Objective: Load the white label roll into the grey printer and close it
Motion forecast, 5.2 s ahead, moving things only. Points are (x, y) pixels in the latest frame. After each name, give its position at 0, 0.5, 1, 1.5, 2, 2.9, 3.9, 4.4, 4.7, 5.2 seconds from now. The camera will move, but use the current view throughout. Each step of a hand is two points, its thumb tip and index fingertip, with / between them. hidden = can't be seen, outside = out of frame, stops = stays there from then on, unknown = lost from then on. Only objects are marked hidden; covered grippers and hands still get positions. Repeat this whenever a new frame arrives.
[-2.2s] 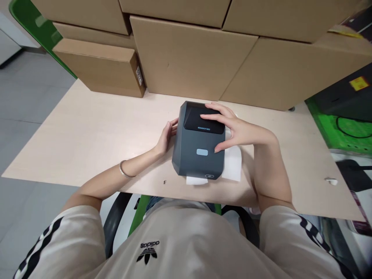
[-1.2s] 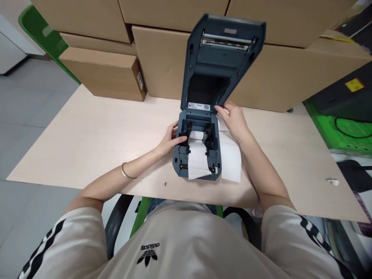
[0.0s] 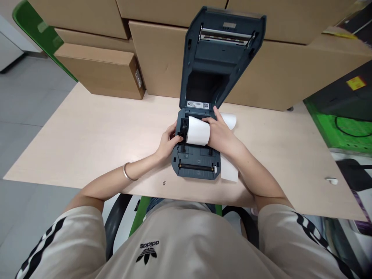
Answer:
large white label roll: (229, 122) (229, 122) (229, 122) (229, 122) (223, 120) (202, 122) (197, 131) stops
small white paper roll: (198, 132) (217, 128) (256, 129) (248, 119) stops
left hand: (181, 139)/(185, 124) (180, 139)/(186, 125) (180, 137)/(187, 124) (179, 137)/(184, 122) (178, 137)/(183, 121) (179, 139)/(183, 121) (179, 138)/(183, 121) (181, 137)/(180, 121) (181, 135)/(180, 121) (170, 124)/(181, 120)
right hand: (201, 134)/(195, 136) (216, 136)/(210, 129) (252, 132)/(256, 129) (254, 129)/(252, 125) (223, 131)/(217, 118) (200, 136)/(200, 114) (197, 188)/(185, 162) (198, 193)/(182, 166) (210, 169)/(201, 158) (238, 88)/(223, 75)

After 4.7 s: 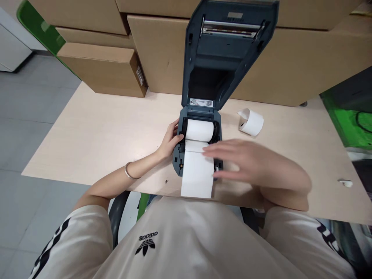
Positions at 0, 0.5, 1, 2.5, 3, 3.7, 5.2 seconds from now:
grey printer's hinged lid: (225, 53) (225, 53) (207, 136) (221, 99) (223, 53) stops
large white label roll: (199, 130) (199, 130) (199, 130) (199, 130) (199, 130) (197, 130) (231, 123)
left hand: (183, 134)/(182, 119) (172, 123)/(183, 118) unknown
right hand: (211, 171)/(202, 158) (244, 85)/(228, 70) (227, 132)/(212, 109) (232, 113)/(223, 98) (230, 96)/(232, 81) (196, 139)/(191, 121) unknown

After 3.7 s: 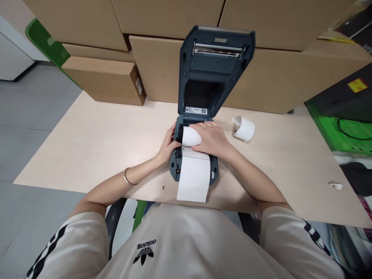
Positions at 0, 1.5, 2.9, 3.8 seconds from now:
large white label roll: (194, 136) (224, 130) stops
small white paper roll: (243, 129) hidden (193, 143) (194, 143)

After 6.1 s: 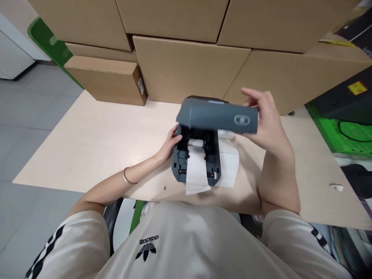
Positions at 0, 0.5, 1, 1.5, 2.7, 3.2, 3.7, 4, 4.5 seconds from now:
grey printer's hinged lid: (216, 115) (216, 69) stops
large white label roll: (227, 134) (227, 134) (227, 134) hidden (223, 128) (230, 137) (200, 136) stops
small white paper roll: (196, 143) (196, 143) (193, 142) (208, 137) hidden hidden (237, 134) stops
left hand: (182, 136)/(182, 123) (186, 145)/(183, 124) (185, 145)/(183, 125) (184, 145)/(182, 125) (181, 143)/(185, 124) stops
right hand: (223, 127)/(235, 93) (224, 106)/(229, 99) (195, 138)/(189, 139) (205, 141)/(201, 133) (223, 137)/(215, 124) (229, 153)/(222, 125) (200, 146)/(194, 126) (195, 145)/(190, 127) (195, 197)/(186, 168)

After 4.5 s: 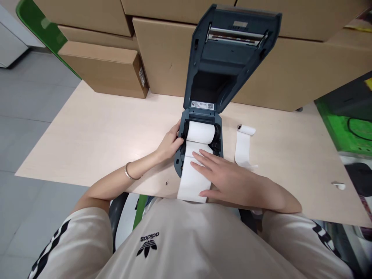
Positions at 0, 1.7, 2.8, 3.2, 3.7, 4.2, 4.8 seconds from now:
grey printer's hinged lid: (228, 57) (205, 141) (203, 142) (203, 142) (204, 141) (228, 83) (227, 59)
left hand: (182, 140)/(187, 119) (170, 125)/(183, 117) (178, 128)/(186, 123) (181, 128)/(190, 122) (182, 131)/(192, 123) (188, 142)/(184, 120) (185, 141)/(184, 121)
right hand: (198, 194)/(189, 165) (218, 141)/(208, 119) (224, 144)/(212, 116) (224, 151)/(219, 111) (221, 149)/(218, 105) (230, 104)/(231, 87) (225, 105)/(224, 91)

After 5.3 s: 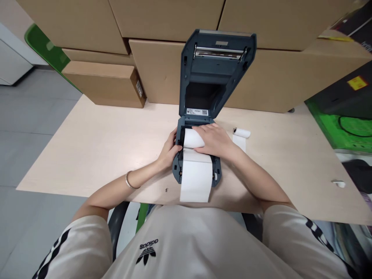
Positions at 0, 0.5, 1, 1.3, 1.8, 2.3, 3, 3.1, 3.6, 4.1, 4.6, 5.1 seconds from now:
large white label roll: (196, 139) (252, 121) (226, 129) stops
small white paper roll: (242, 133) (242, 132) (242, 132) (242, 131) (235, 138) (200, 142) (197, 141) stops
right hand: (195, 147)/(189, 130) (245, 136)/(250, 106) (224, 138)/(220, 119) (237, 139)/(237, 132) (236, 147)/(226, 135) (198, 139)/(190, 135) (203, 174)/(201, 173) (195, 183)/(190, 161) (203, 194)/(186, 168) (207, 191)/(180, 177) (206, 192)/(188, 176) (210, 206)/(191, 173)

